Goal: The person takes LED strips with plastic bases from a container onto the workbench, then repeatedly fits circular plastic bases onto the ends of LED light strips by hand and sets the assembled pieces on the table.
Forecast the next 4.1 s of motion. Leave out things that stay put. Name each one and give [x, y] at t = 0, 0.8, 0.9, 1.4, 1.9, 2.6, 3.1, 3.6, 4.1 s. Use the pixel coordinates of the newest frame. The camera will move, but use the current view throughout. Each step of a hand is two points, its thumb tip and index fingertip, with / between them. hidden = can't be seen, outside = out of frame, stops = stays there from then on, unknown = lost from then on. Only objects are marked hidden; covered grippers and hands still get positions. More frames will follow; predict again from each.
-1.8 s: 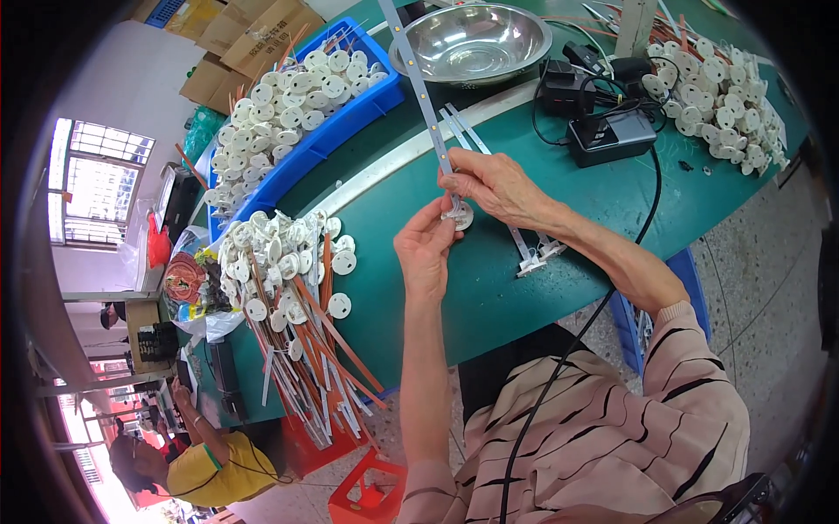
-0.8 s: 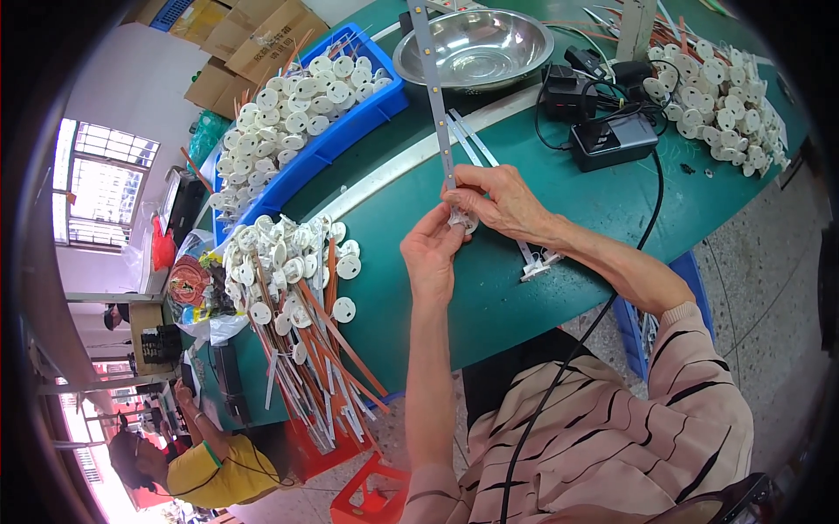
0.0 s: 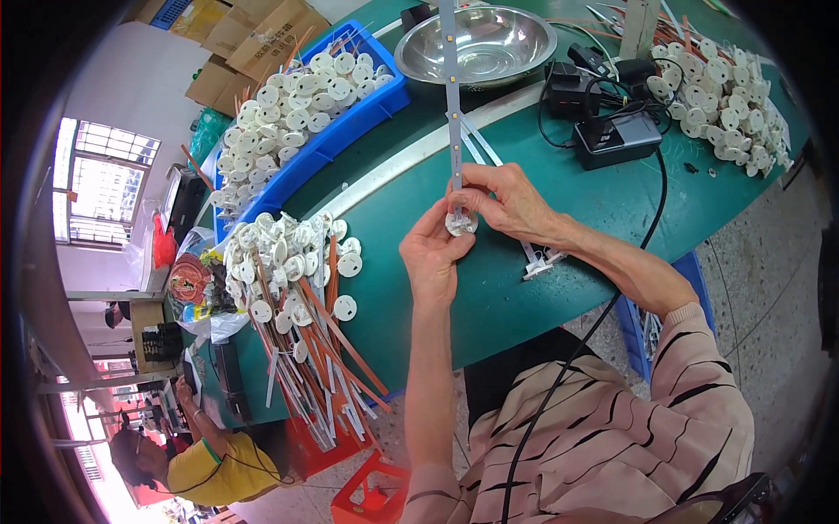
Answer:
LED strip with round white base: [454, 107] [456, 110] [457, 111] [455, 113] [472, 115] [470, 121] [474, 125] [461, 123] [448, 125]

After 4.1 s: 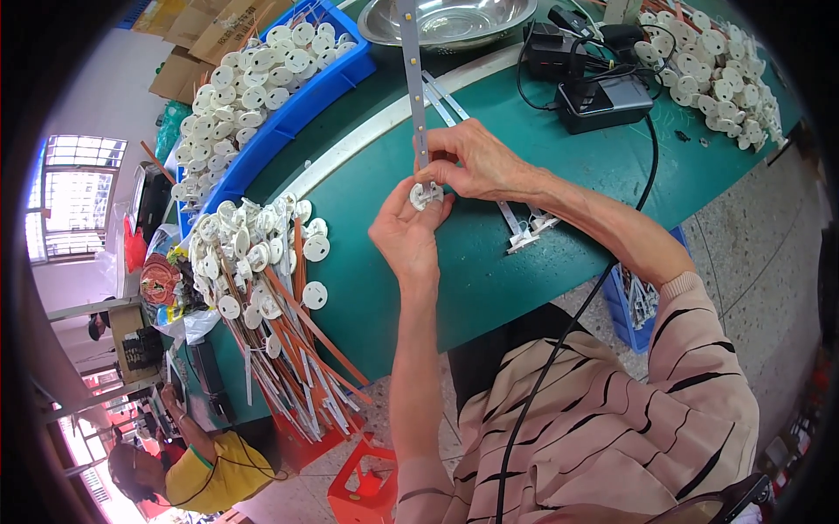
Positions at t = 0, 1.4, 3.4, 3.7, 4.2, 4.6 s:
LED strip with round white base: [416, 89] [408, 93] [402, 107] [403, 100] [434, 104] [424, 110]

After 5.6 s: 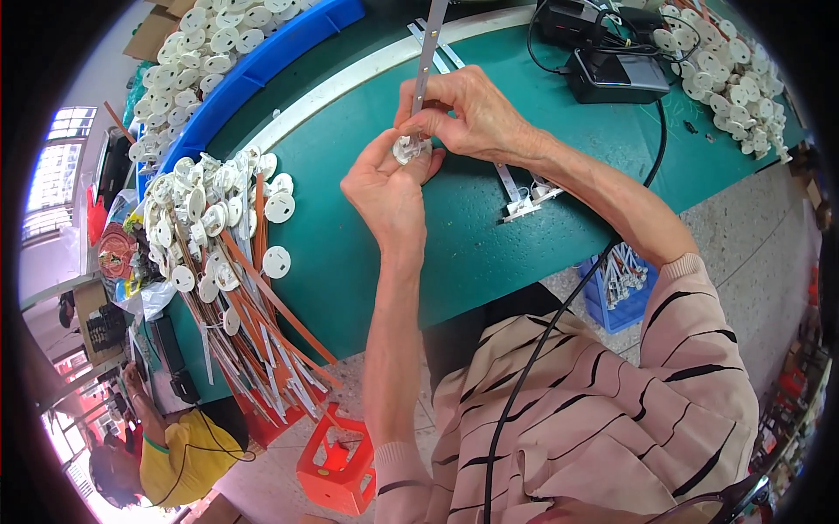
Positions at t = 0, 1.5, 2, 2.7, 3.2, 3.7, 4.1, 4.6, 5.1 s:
LED strip with round white base: [423, 68] [494, 152] stops
LED strip with round white base: hidden [200, 372] [217, 388] [255, 3] [352, 7] [359, 21] [361, 15] [387, 12] [390, 23]
left hand: [423, 145]/[413, 124] [410, 160]/[418, 123] [448, 149]/[429, 117] [390, 157]/[359, 114] [389, 150]/[371, 115] [397, 152]/[380, 118] [389, 149]/[386, 117] stops
right hand: [410, 125]/[411, 125] [225, 257]/[214, 258] [219, 328]/[218, 325] [342, 111]/[344, 97] [379, 120]/[382, 109] [384, 124]/[383, 115] [390, 120]/[387, 112] [395, 124]/[393, 114] [387, 124]/[385, 113]

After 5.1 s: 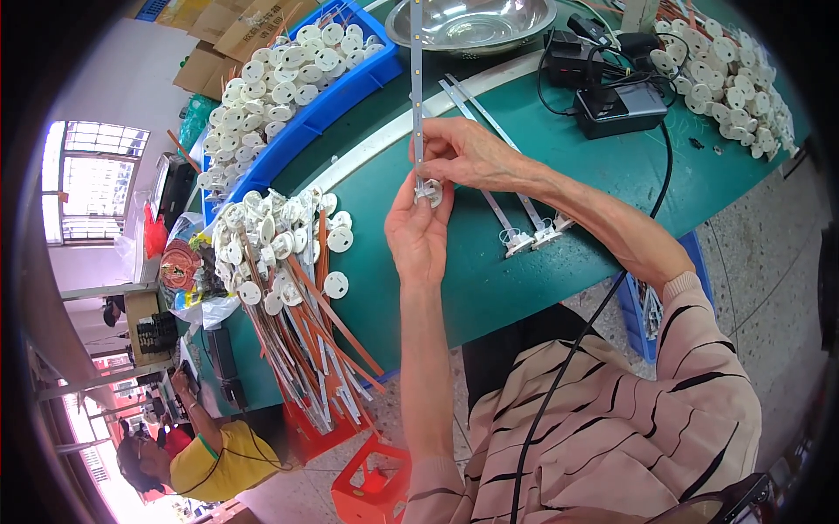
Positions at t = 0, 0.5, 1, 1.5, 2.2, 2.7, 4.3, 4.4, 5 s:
LED strip with round white base: [417, 92] [403, 93] [408, 95] [413, 95] [422, 97] [424, 97] [395, 100] [400, 102] [396, 115]

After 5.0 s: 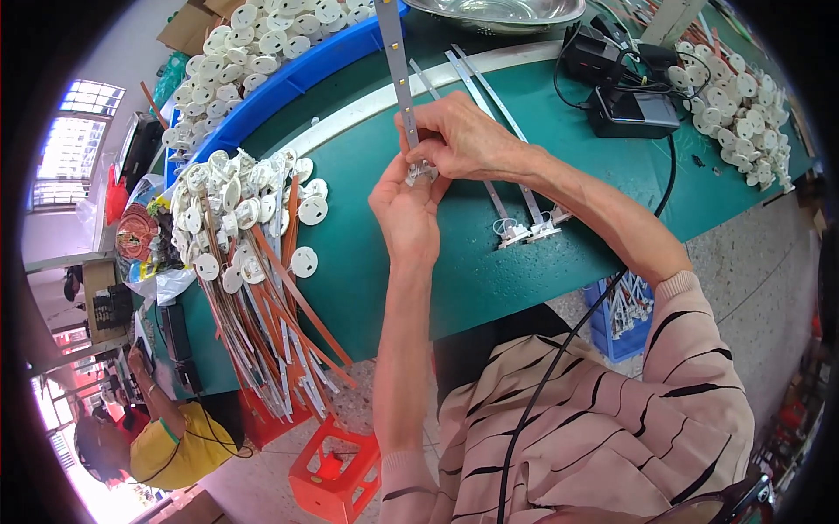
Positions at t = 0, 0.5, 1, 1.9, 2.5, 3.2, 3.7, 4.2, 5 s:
LED strip with round white base: [400, 76] [403, 81] [405, 86] [505, 135] [554, 192] stops
LED strip with round white base: hidden hidden hidden hidden hidden hidden [233, 277] [287, 150] [385, 23]
left hand: [424, 164]/[425, 141] [424, 162]/[425, 142] [422, 161]/[422, 140] [428, 165]/[419, 131] [463, 174]/[455, 150] [466, 175]/[463, 139] [468, 172]/[454, 150] [448, 171]/[435, 135] [438, 173]/[407, 132]
right hand: [422, 149]/[422, 150] [424, 150]/[423, 150] [423, 149]/[421, 149] [523, 175]/[521, 164] [299, 219]/[292, 211] [218, 235]/[217, 231] [234, 237]/[227, 242] [372, 125]/[363, 118] [408, 113]/[405, 101]

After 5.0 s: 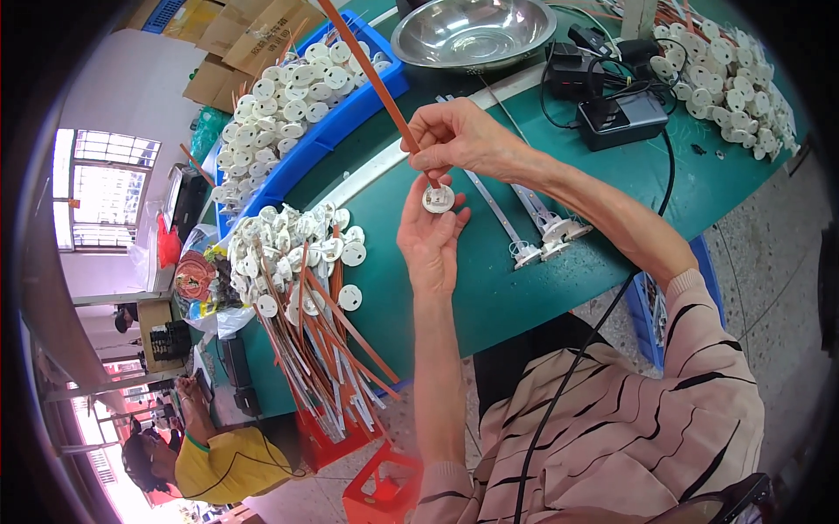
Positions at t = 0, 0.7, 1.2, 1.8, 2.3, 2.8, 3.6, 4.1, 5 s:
LED strip with round white base: [381, 89] [399, 92] [439, 86] [438, 87] [411, 96] [416, 98] [418, 99] [433, 99] [441, 98]
left hand: [452, 212]/[423, 178] [447, 208]/[423, 178] [429, 206]/[420, 180] [407, 202]/[413, 172] [427, 196]/[425, 172] [434, 196]/[427, 173] stops
right hand: [414, 167]/[411, 156] [407, 172]/[413, 162] [409, 160]/[409, 162] [416, 160]/[416, 161] [414, 167]/[416, 168] [419, 172]/[426, 167] [430, 178]/[434, 171] stops

